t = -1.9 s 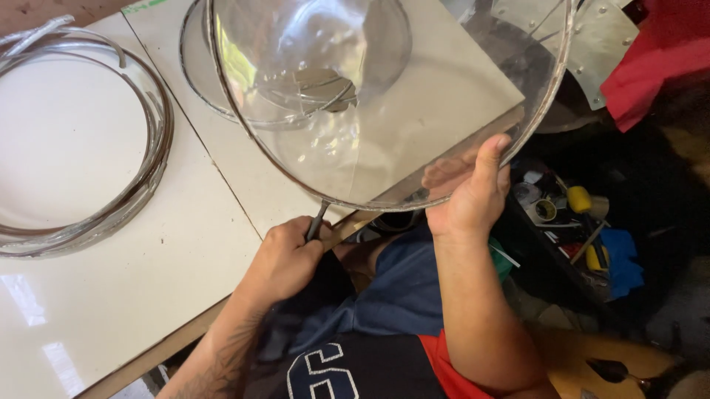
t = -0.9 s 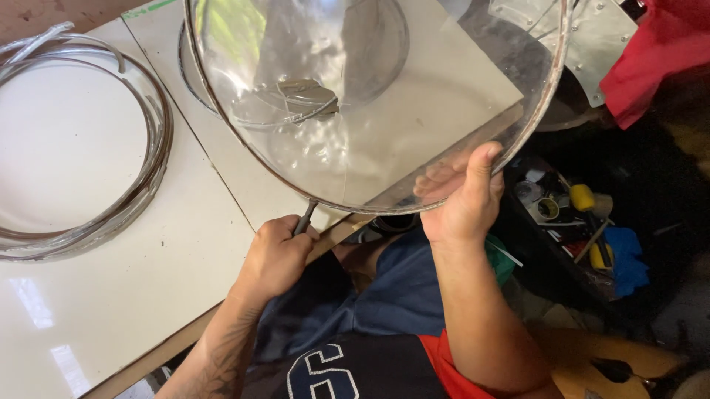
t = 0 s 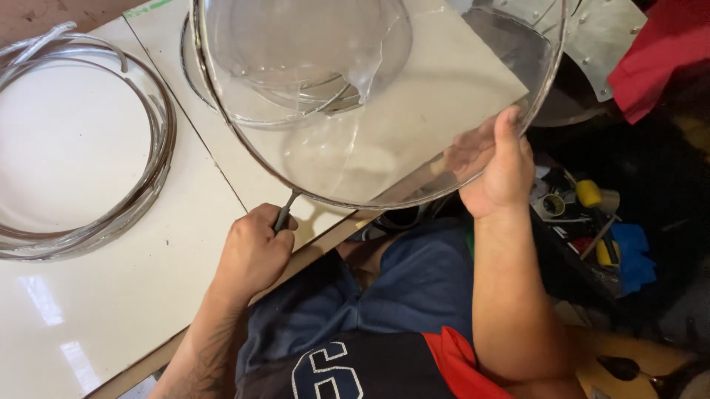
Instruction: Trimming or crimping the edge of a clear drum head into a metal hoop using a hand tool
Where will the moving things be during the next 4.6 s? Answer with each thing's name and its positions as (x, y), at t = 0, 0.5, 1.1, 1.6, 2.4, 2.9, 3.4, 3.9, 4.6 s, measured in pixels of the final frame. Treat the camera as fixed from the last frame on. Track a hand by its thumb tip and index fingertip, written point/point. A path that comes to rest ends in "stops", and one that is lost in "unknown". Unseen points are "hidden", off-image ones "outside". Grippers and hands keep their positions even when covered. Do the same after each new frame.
torn clear drum head with metal hoop: (380, 73) (388, 77) (372, 78) (368, 83) (381, 84) (379, 86) (383, 86) (386, 85) (394, 83)
dark metal end-cutting pliers: (283, 216) (300, 220) (300, 220) (298, 217) (300, 224) stops
left hand: (284, 236)/(295, 227) (299, 240)/(312, 227) (302, 238)/(310, 236) (298, 234)/(302, 242) (301, 240)/(310, 242) (298, 240)/(303, 246) (296, 236)/(297, 246) (298, 242)/(303, 246) (299, 238)/(308, 232)
right hand: (517, 111)/(484, 132) (512, 116)/(483, 140) (497, 146)/(484, 161) (489, 166)/(474, 195) (501, 142)/(481, 165) (502, 155)/(471, 180) (508, 156)/(478, 187) (512, 134)/(476, 160) (521, 131)/(485, 157)

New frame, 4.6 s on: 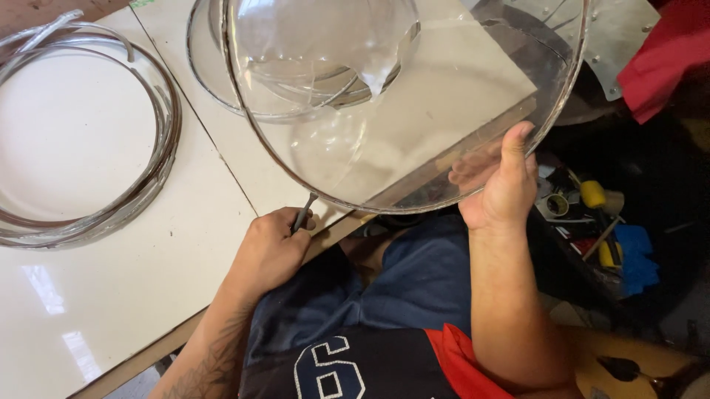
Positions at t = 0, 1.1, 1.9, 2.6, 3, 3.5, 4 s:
torn clear drum head with metal hoop: (404, 78) (396, 78) (395, 72) (394, 79) (394, 77) (396, 75) (417, 67)
left hand: (305, 232)/(313, 226) (297, 228)/(301, 236) (311, 234)/(320, 227) (304, 229)/(310, 236) (303, 224)/(305, 233) (302, 229)/(308, 234) (306, 234)/(322, 219)
right hand: (531, 127)/(493, 154) (531, 130)/(492, 160) (517, 132)/(484, 156) (515, 149)/(477, 179) (509, 148)/(476, 181) (517, 126)/(480, 153) (544, 121)/(501, 145)

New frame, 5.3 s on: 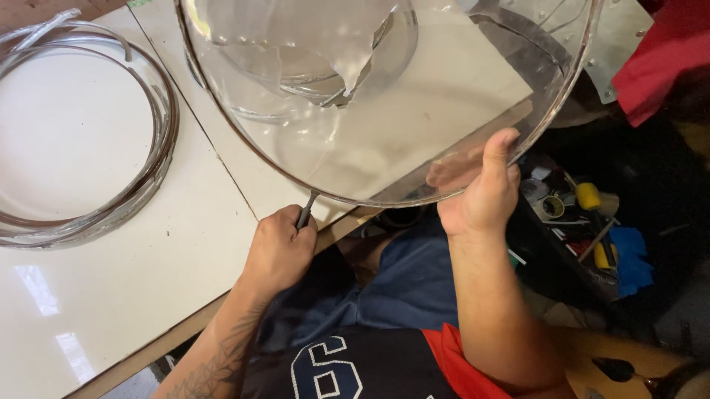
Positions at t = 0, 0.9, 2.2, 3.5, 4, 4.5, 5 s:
torn clear drum head with metal hoop: (386, 71) (374, 83) (334, 124) (312, 140) stops
dark metal end-cutting pliers: (305, 214) (246, 185) (212, 168) (198, 198) (207, 193) stops
left hand: (305, 232)/(311, 236) (267, 202)/(275, 188) (257, 174)/(242, 170) (218, 191)/(191, 221) (216, 199)/(199, 216) (219, 194)/(197, 217) (220, 195)/(198, 216)
right hand: (513, 133)/(473, 161) (491, 117)/(466, 143) (453, 141)/(445, 151) (443, 98)/(442, 101) stops

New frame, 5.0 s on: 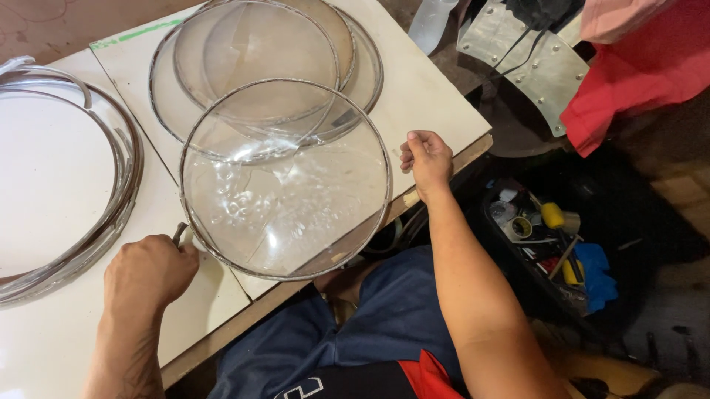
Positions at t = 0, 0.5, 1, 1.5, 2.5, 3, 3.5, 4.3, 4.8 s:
torn clear drum head with metal hoop: (285, 178) (285, 178) (285, 178) (285, 178) (295, 173) (364, 122) (387, 136) (381, 171) (418, 174)
dark metal end-cutting pliers: (177, 237) (177, 236) (177, 236) (178, 235) (185, 245) (262, 266) (272, 261) (310, 305) (333, 306)
left hand: (190, 239)/(166, 261) (187, 242)/(167, 261) (188, 240)/(167, 261) (187, 244)/(168, 259) (203, 255)/(207, 250) (279, 276)/(280, 272) (268, 287)/(284, 242) (314, 325)/(324, 316) (337, 319)/(346, 315)
right hand: (411, 134)/(409, 137) (410, 138)/(409, 136) (448, 124)/(418, 131) (497, 135)/(440, 113) (380, 157)/(380, 156) (499, 146)/(487, 142) (529, 154)/(509, 153) (488, 191)/(478, 195) (528, 196)/(518, 196)

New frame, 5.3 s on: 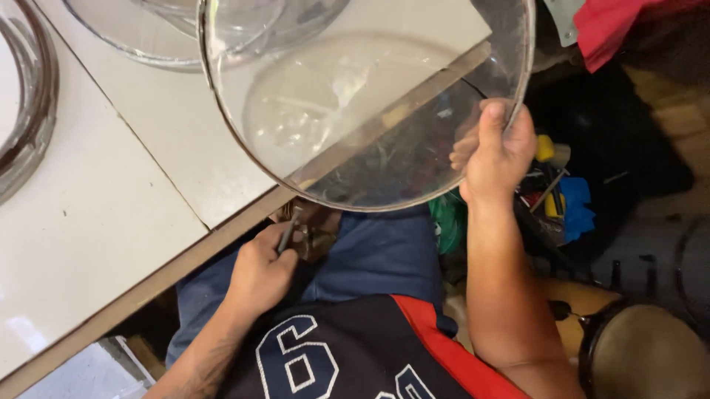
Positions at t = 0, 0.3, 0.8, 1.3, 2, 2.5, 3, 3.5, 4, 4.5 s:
torn clear drum head with metal hoop: (367, 73) (319, 13) outside outside (289, 20) (314, 63) (316, 57) (317, 51) (305, 66) (322, 64)
dark metal end-cutting pliers: (287, 233) (196, 193) (190, 100) (211, 184) (234, 225) (272, 229) (276, 223) (275, 221) (256, 236) (233, 230)
left hand: (292, 248)/(299, 230) (217, 210)/(227, 195) (202, 122)/(215, 106) (210, 206)/(233, 175) (229, 250)/(249, 238) (275, 249)/(288, 235) (280, 237)/(288, 241) (281, 236)/(285, 243) (257, 260)/(270, 239) (227, 263)/(250, 224)
right hand: (499, 105)/(486, 107) (475, 12)/(458, 27) outside/(534, 3) (494, 11)/(489, 35) (466, 70)/(456, 84) (474, 102)/(471, 110) (481, 91)/(470, 94) (476, 86)/(464, 90) (464, 82)/(452, 88) (494, 76)/(474, 91)

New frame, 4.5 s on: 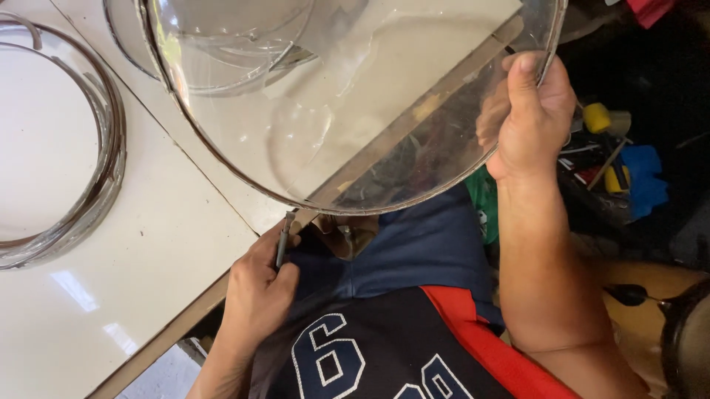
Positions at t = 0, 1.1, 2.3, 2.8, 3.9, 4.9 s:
torn clear drum head with metal hoop: (351, 73) (339, 75) (314, 108) (325, 99) (325, 94) (336, 97)
dark metal end-cutting pliers: (284, 238) (274, 234) (285, 263) (298, 259) (301, 249) (306, 255)
left hand: (282, 269)/(298, 231) (272, 257)/(291, 242) (288, 282)/(297, 280) (303, 277)/(313, 271) (304, 259)/(301, 276) (310, 264)/(315, 275)
right hand: (529, 54)/(509, 72) (511, 70)/(491, 86) (434, 94)/(427, 104) (444, 81)/(438, 91) (450, 77)/(452, 93) (457, 81)/(450, 93)

